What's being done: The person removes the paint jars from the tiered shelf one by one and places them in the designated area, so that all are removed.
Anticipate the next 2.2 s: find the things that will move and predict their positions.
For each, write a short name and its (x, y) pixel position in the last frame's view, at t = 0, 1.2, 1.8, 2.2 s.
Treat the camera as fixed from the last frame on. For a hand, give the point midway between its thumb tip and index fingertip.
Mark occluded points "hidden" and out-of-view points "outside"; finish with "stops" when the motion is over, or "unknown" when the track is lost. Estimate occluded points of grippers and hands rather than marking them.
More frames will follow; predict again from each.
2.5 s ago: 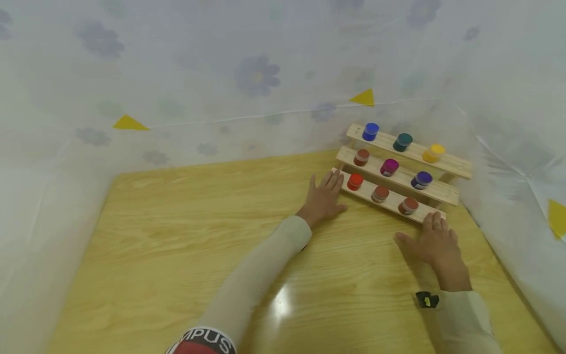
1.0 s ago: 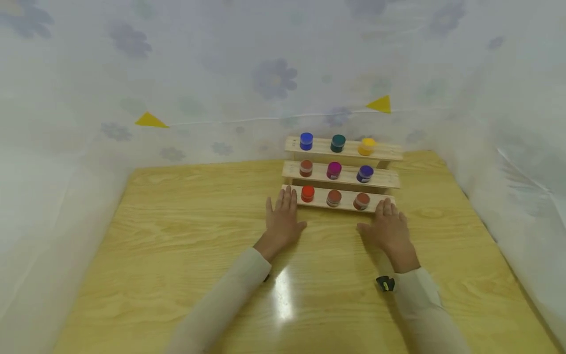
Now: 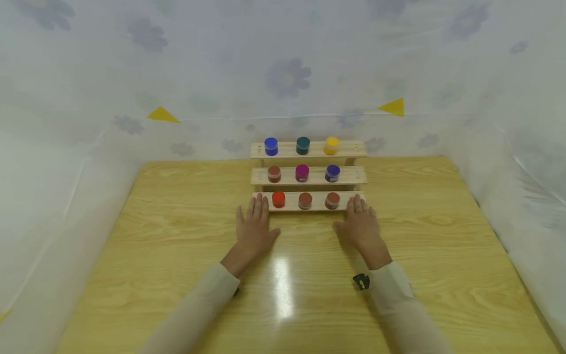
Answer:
right hand: (346, 210) (354, 202) stops

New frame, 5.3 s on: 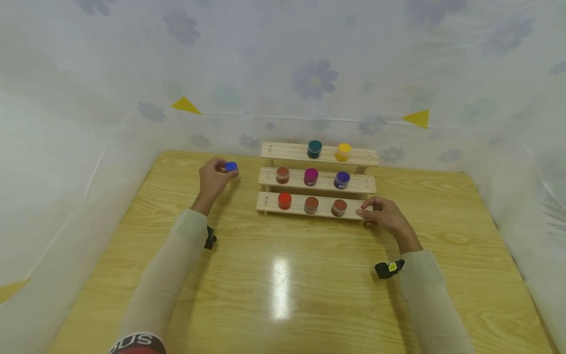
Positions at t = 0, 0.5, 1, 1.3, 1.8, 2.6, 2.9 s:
left hand: (235, 168) (234, 176) (234, 177) (234, 174) (237, 160) (264, 142) (281, 139)

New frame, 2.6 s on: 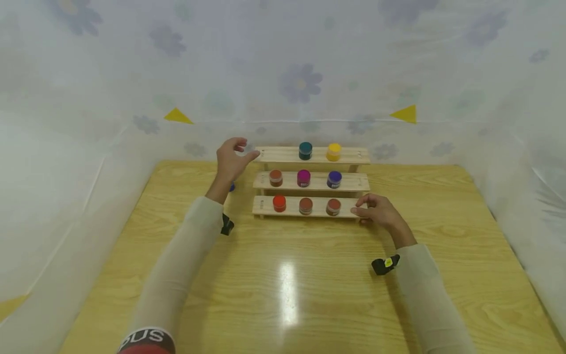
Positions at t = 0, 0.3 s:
left hand: (255, 146) (272, 143)

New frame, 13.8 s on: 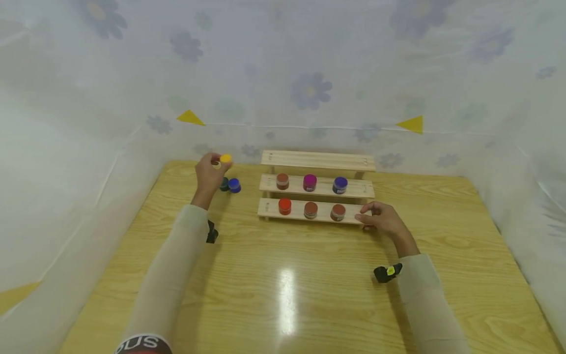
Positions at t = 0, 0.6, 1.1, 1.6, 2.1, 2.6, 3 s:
yellow paint jar: (225, 161) (215, 169) (211, 178) (212, 181) (213, 183) (213, 183) hidden
left hand: (229, 161) (218, 169) (215, 177) (215, 181) (211, 180) (215, 170) (232, 164)

